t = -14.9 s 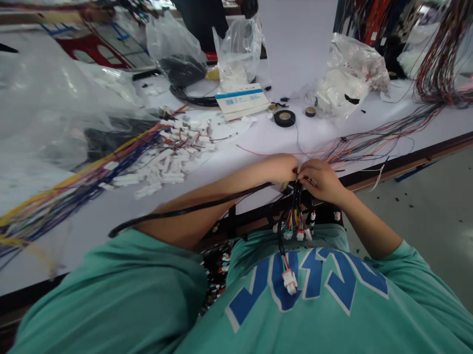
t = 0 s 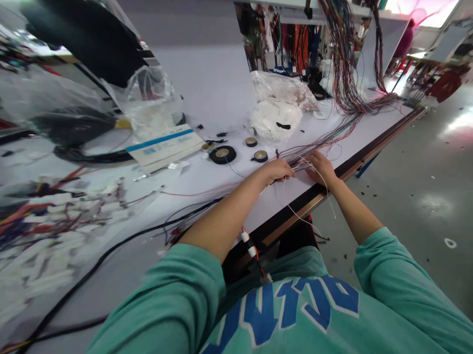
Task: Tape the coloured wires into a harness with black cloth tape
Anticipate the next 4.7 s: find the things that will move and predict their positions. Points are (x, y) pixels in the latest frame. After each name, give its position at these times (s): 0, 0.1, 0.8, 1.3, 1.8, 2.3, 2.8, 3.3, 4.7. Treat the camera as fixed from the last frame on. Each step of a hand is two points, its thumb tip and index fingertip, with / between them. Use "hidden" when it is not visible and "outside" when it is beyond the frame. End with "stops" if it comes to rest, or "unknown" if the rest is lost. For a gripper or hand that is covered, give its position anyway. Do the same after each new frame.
wire harness with coloured wires and white connectors: (225, 197) (225, 197) (225, 197) (225, 197) (225, 197) (225, 197) (225, 197) (225, 197) (202, 215)
thin white wire: (299, 177) (302, 167) (309, 168) (299, 171) (297, 175) (265, 155) (229, 190) (91, 228) (148, 214)
left hand: (291, 177)/(295, 178) (292, 178)/(295, 178) (292, 156)/(293, 154) (299, 172)/(301, 171) (305, 156)/(298, 161) (200, 172)/(207, 180) (45, 262)/(87, 248) (57, 250)/(89, 229) (115, 244)/(147, 232)
right hand: (306, 168)/(300, 161) (299, 170)/(296, 168) (307, 161)/(305, 163) (305, 164)/(301, 167) (302, 166)/(306, 170) (307, 163)/(306, 164) (315, 165)/(311, 159) (92, 245)/(111, 243) (145, 229)/(156, 232)

